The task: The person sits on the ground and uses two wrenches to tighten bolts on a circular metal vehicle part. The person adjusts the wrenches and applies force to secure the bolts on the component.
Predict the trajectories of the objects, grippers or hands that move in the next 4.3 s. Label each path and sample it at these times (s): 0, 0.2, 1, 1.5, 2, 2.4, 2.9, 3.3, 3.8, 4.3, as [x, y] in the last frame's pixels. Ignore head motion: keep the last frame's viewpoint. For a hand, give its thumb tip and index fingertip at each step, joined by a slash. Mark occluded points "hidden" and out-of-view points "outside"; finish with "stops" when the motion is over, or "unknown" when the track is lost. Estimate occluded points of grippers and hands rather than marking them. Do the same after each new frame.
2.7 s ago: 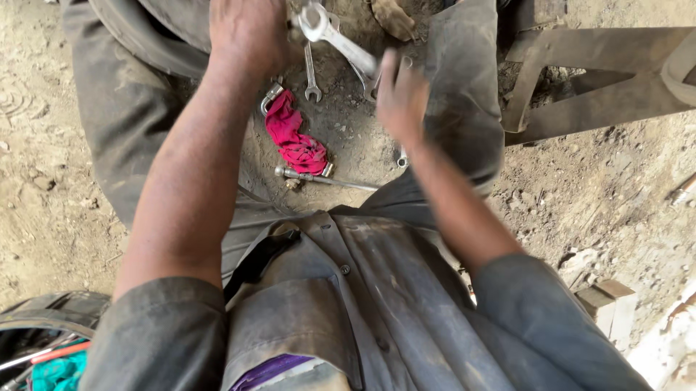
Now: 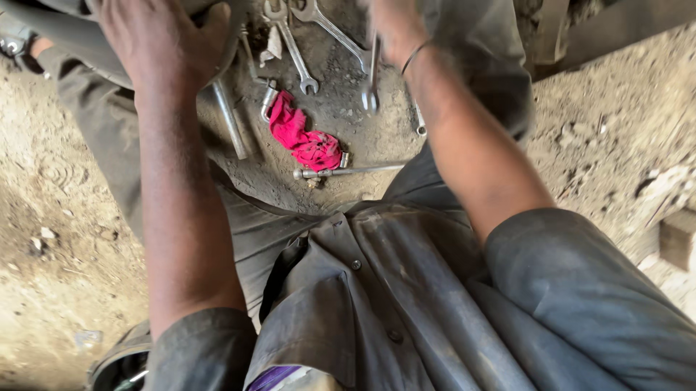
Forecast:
circular metal drum with flange and rubber sleeve: hidden [104, 16] outside outside outside outside [211, 8] [211, 2] [205, 8] [206, 25]
silver open-ended wrench: [374, 63] [367, 98] [366, 113] [369, 132] [373, 151] [382, 121] [399, 65] [406, 71] [401, 74] [366, 79]
long hex-head bolt: [249, 54] [249, 54] [262, 35] [287, 52] [310, 67] [335, 81] [315, 26] [315, 34] [313, 37] [302, 27]
right hand: [368, 7]/[365, 15] [352, 50]/[349, 55] [339, 72]/[335, 73] [318, 111]/[316, 116] [324, 116]/[333, 128] [341, 96]/[345, 105] [326, 36]/[331, 35] [328, 43]/[334, 43] [325, 52]/[333, 43] [304, 34]/[317, 25]

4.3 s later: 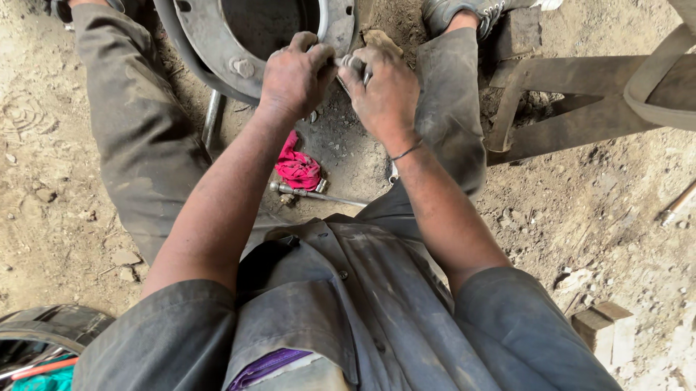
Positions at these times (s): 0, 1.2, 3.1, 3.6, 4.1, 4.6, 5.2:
circular metal drum with flange and rubber sleeve: [261, 27] [263, 31] [236, 52] [261, 40] [263, 40] [259, 45] [262, 36]
silver open-ended wrench: [378, 119] [377, 126] hidden [327, 100] [329, 88] [377, 39] [388, 109]
long hex-head bolt: [341, 62] hidden hidden [337, 75] [340, 73] [343, 79] [345, 76]
left hand: [334, 69]/[328, 56] [330, 80]/[310, 64] [335, 91]/[335, 73] [338, 85]/[337, 65] [338, 80]/[335, 62] [337, 86]/[330, 68] [335, 81]/[332, 65]
right hand: [342, 67]/[354, 65] [338, 77]/[367, 95] [266, 51]/[280, 62] [265, 167]/[279, 158] [248, 115]/[261, 118] outside/[405, 7] [402, 104]/[390, 111]

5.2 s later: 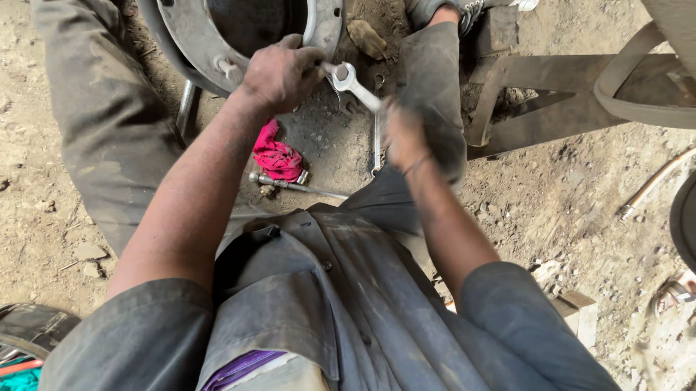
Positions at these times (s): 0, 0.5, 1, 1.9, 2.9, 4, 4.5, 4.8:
circular metal drum with flange and rubber sleeve: [248, 22] [243, 19] [248, 10] [246, 6] [248, 25] [244, 5] stops
silver open-ended wrench: [374, 104] [311, 114] [301, 102] [282, 89] [360, 35] [298, 108] [378, 98] [377, 74]
left hand: [322, 73]/[318, 57] [317, 65]/[320, 47] [309, 78]/[322, 53] [309, 82]/[321, 60] [319, 78]/[311, 63] [300, 71]/[315, 55] [313, 72]/[312, 55] [312, 72]/[312, 54]
right hand: [388, 100]/[375, 107] [293, 159]/[286, 140] [252, 152]/[267, 140] [242, 137]/[245, 110] outside [309, 72]/[301, 91] [342, 78]/[351, 103] [329, 68]/[355, 77]

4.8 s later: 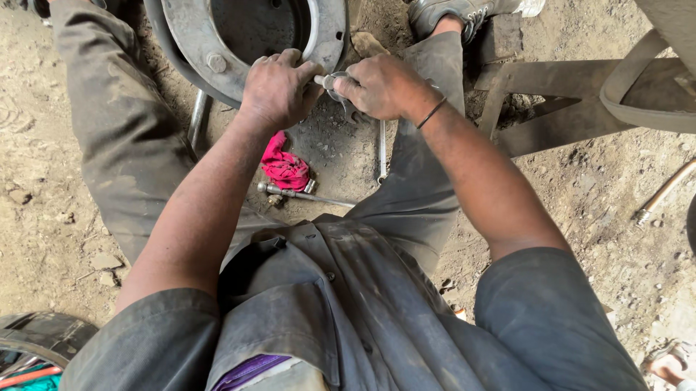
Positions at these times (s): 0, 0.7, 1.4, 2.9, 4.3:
silver open-ended wrench: [381, 87] [321, 144] [387, 101] [337, 131] [360, 56]
long hex-head bolt: [324, 80] [322, 85] [323, 88] [319, 94] [317, 93]
left hand: [318, 87]/[318, 71] [313, 94]/[317, 74] [320, 96]/[315, 77] [310, 94]/[314, 80] [229, 39]/[222, 66]
right hand: [333, 83]/[360, 90] [332, 94]/[318, 116] [343, 85]/[359, 102] [342, 175]/[340, 133] outside

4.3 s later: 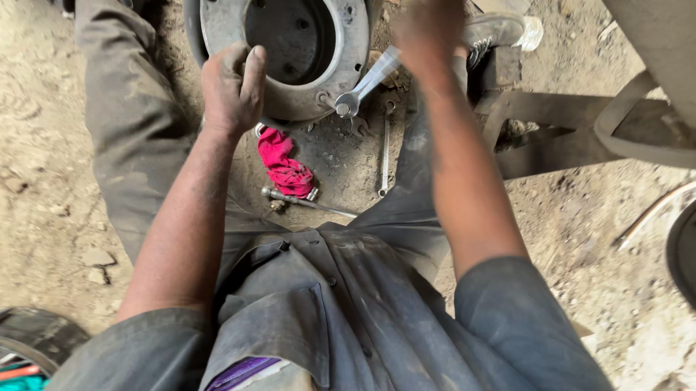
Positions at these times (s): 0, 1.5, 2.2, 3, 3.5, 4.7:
circular metal drum with flange and rubber sleeve: [285, 43] [279, 53] [279, 54] [277, 58] [283, 46] [308, 50]
silver open-ended wrench: [378, 73] [372, 80] [323, 155] [345, 78] [358, 31] [361, 122]
long hex-head bolt: [334, 104] [327, 106] [321, 108] [333, 87] [339, 76] [326, 115]
left hand: [259, 47]/[248, 71] [251, 41]/[243, 65] [244, 32]/[243, 54] [249, 36]/[252, 48] [257, 14]/[253, 13] [322, 94]/[323, 102]
right hand: outside [417, 19]/[414, 32] [305, 197]/[332, 143] unknown

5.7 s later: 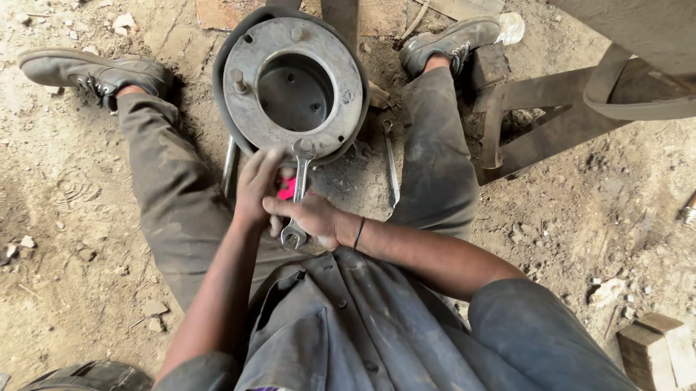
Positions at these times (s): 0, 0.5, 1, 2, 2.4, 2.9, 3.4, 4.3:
circular metal drum with flange and rubber sleeve: [291, 87] [291, 87] [296, 104] [296, 101] [299, 106] [292, 104] stops
silver open-ended wrench: [299, 195] [297, 190] [255, 167] [316, 159] [340, 156] [333, 175] [325, 177] [315, 178]
left hand: [275, 153]/[286, 156] [291, 213]/[304, 217] [240, 180]/[236, 176] [423, 112]/[416, 108] [418, 156]/[412, 150] [396, 199]/[401, 189] [365, 231]/[384, 212] [295, 147]/[307, 149]
right hand: [269, 197]/[269, 210] [285, 195]/[319, 204] [340, 129]/[363, 124] [338, 132]/[362, 122] [335, 133]/[363, 119] [343, 126]/[367, 114] [329, 181]/[327, 182] [318, 184]/[330, 204]

